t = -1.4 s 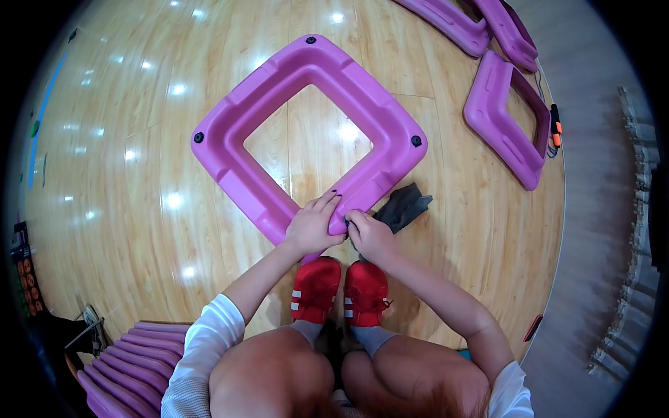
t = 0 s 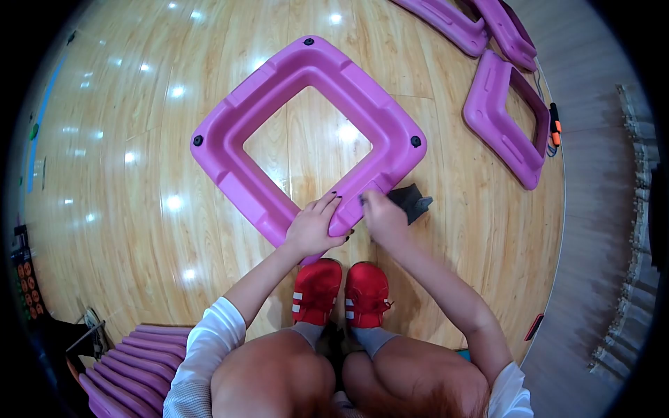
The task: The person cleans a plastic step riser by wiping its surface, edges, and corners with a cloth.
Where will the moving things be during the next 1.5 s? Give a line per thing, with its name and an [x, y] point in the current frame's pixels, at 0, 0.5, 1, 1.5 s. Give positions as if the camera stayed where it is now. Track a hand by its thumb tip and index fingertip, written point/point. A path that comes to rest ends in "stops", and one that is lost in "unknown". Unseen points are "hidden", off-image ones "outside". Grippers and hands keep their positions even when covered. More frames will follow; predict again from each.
left hand: [342, 238]/[335, 198] [345, 234]/[332, 204] [343, 235]/[325, 219] [343, 235]/[325, 223]
right hand: [366, 204]/[366, 197] [380, 188]/[384, 181] [357, 205]/[358, 201] [347, 212]/[349, 208]

